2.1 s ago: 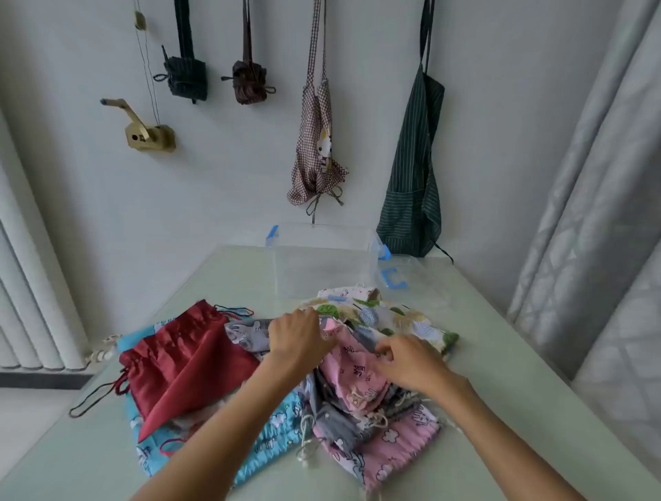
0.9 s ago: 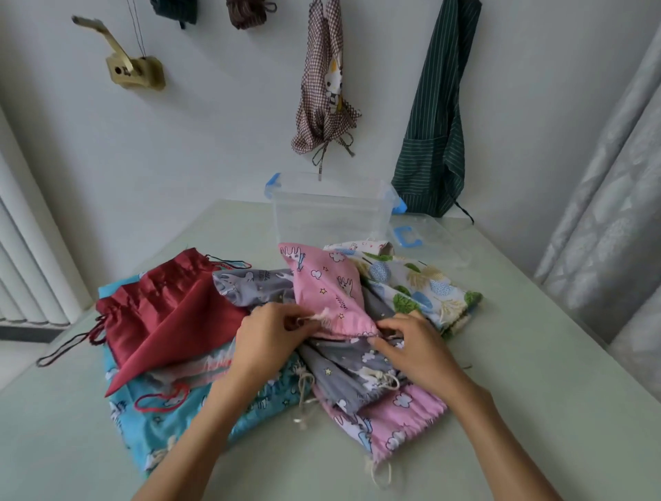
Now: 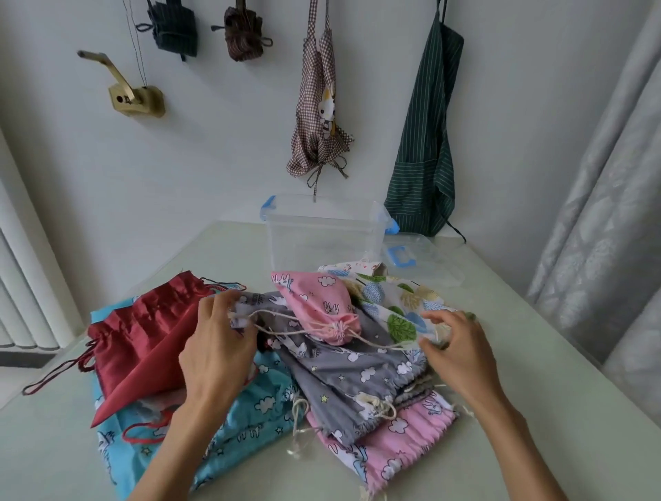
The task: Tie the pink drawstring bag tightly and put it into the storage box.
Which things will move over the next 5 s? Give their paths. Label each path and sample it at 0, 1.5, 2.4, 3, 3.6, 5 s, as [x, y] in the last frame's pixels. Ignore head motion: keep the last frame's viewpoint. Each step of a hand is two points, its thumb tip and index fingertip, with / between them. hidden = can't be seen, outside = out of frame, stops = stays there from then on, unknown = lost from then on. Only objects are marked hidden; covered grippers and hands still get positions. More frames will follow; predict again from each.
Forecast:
small pink unicorn drawstring bag: [318, 305] [330, 293] [333, 290] [345, 294] [351, 311] [349, 303]
left hand: [252, 315]/[241, 291] [332, 265]/[335, 263] [330, 250]/[339, 254] [324, 255]/[337, 253] [360, 285]/[372, 293] [342, 270]/[350, 268]
right hand: [420, 335]/[417, 316] [344, 275]/[342, 263] [353, 265]/[354, 264] [361, 274]/[358, 282] [387, 271]/[406, 299] [386, 291]/[371, 304]

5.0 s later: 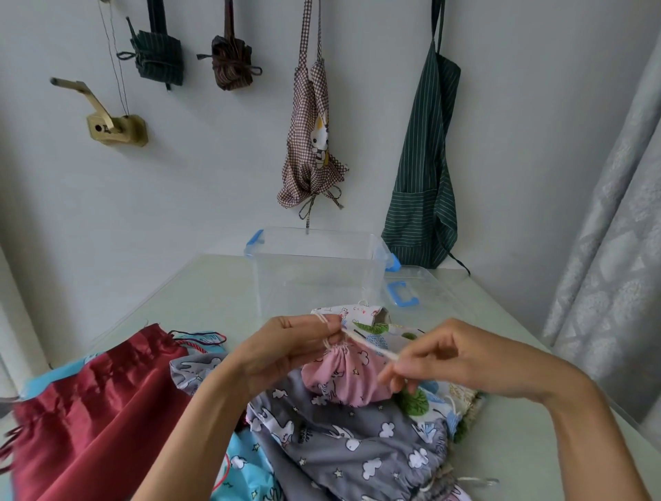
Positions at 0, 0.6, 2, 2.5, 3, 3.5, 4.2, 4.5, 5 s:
small pink unicorn drawstring bag: [347, 376] [350, 376] [348, 369] [348, 353] [346, 356] [354, 403] [354, 388] [352, 385] [350, 369]
left hand: [338, 330]/[347, 325] [345, 344]/[346, 330] [335, 305]/[347, 306] [309, 292]/[324, 297] [312, 284]/[320, 289] [392, 368]/[379, 397] [363, 340]/[365, 366] [357, 335]/[362, 350] [347, 338]/[349, 335]
right hand: [394, 366]/[375, 380] [350, 344]/[348, 350] [380, 319]/[373, 316] [400, 306]/[398, 324] [392, 301]/[398, 311] [376, 316]/[389, 346] [378, 361]/[367, 351] [397, 334]/[389, 335] [374, 334]/[362, 329]

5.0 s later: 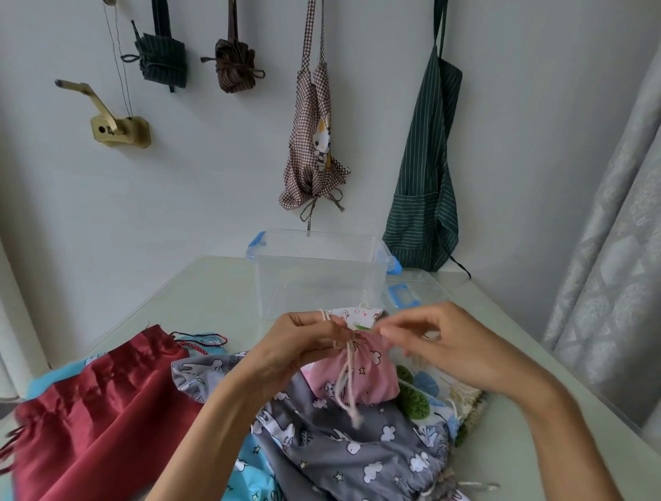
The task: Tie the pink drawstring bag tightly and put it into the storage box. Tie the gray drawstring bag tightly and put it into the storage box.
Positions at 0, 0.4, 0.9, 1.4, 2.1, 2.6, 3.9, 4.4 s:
small pink unicorn drawstring bag: [351, 372] [349, 377] [351, 376] [352, 373] [351, 388] [356, 355] [324, 282] [324, 282]
left hand: [348, 341]/[351, 338] [361, 349]/[349, 340] [356, 321]/[347, 320] [352, 316]/[354, 320] [351, 343]/[334, 357] [332, 385]/[341, 337] [322, 257]/[334, 260] [292, 379]/[302, 359]
right hand: [376, 337]/[364, 332] [356, 344]/[352, 348] [362, 319]/[351, 327] [366, 313]/[361, 318] [380, 339]/[378, 335] [367, 333]/[349, 315] [384, 271]/[373, 259] [402, 409]/[402, 391]

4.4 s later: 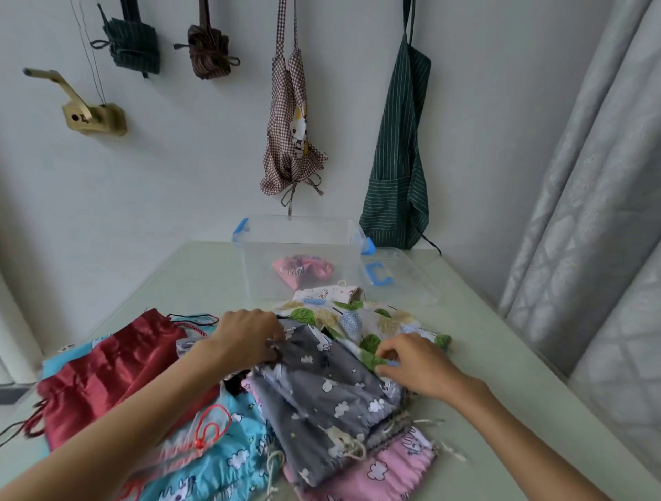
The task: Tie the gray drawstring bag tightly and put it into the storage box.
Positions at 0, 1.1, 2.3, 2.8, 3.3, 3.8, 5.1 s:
gray unicorn drawstring bag: [315, 390] [286, 270] [293, 289] [281, 307] [288, 304] [287, 294] [283, 333]
left hand: [277, 347]/[286, 330] [247, 227]/[253, 237] [264, 286]/[269, 293] [188, 313]/[199, 324] [295, 332]/[289, 312] [297, 294]/[299, 322] [281, 286]/[297, 282]
right hand: [370, 366]/[371, 352] [359, 255]/[355, 267] [366, 289]/[361, 293] [465, 322]/[459, 330] [365, 337]/[365, 332] [364, 301]/[364, 310] [347, 320]/[352, 295]

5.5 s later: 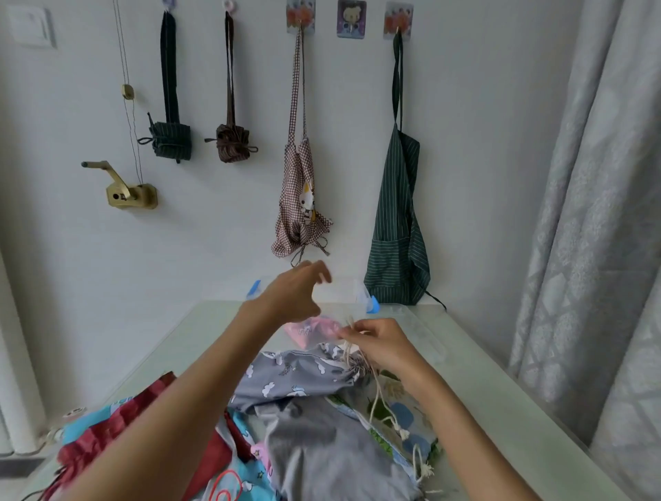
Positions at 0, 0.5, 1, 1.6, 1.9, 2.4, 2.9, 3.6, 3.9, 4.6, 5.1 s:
gray unicorn drawstring bag: [294, 373] [284, 374] [300, 381] [291, 386] [292, 389] [291, 390] [293, 394] [295, 401] [296, 399] stops
left hand: [321, 305]/[332, 279] [347, 342]/[329, 364] [330, 336]/[320, 358] [315, 390]/[311, 402] [332, 354]/[334, 369] [332, 368]/[342, 376] [377, 424]/[363, 447] [346, 374]/[352, 395] [334, 363]/[344, 370] [352, 402]/[357, 399] [336, 378]/[343, 376]
right hand: [337, 323]/[336, 331] [364, 332]/[360, 335] [344, 371]/[344, 372] [343, 402]/[346, 404] [337, 394]/[339, 394] [357, 378]/[369, 404] [356, 338]/[353, 363] [355, 374]/[356, 377] [363, 352]/[371, 371] [353, 372]/[345, 371] [347, 345]/[333, 346]

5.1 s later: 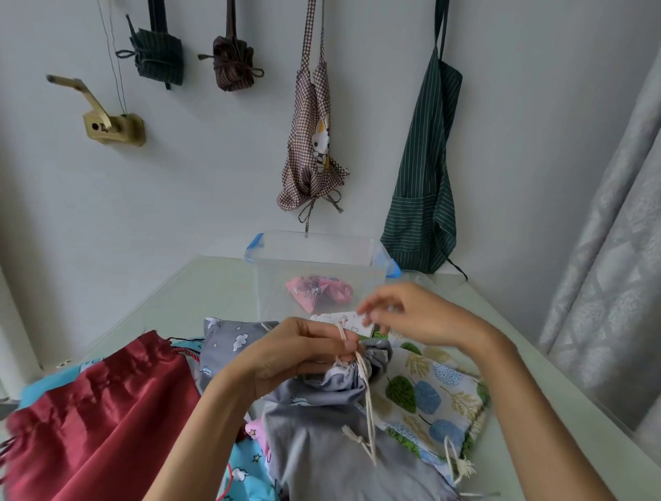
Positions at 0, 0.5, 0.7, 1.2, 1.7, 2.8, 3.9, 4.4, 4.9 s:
gray unicorn drawstring bag: [296, 370] [298, 368] [296, 370] [305, 369] [302, 367] [308, 360] [310, 356] [307, 357] [305, 366]
left hand: [354, 351]/[362, 348] [339, 339]/[346, 335] [347, 327]/[346, 323] [353, 323]/[351, 323] [355, 323]/[346, 327] [337, 303]/[327, 317] [340, 302]/[334, 321] [321, 301]/[316, 319] [319, 296]/[337, 296]
right hand: [368, 311]/[351, 311] [358, 340]/[348, 344] [362, 334]/[350, 340] [354, 328]/[349, 322] [363, 318]/[358, 320] [402, 312]/[405, 303] [374, 310]/[372, 313] [366, 321]/[374, 337] [361, 350]/[373, 364]

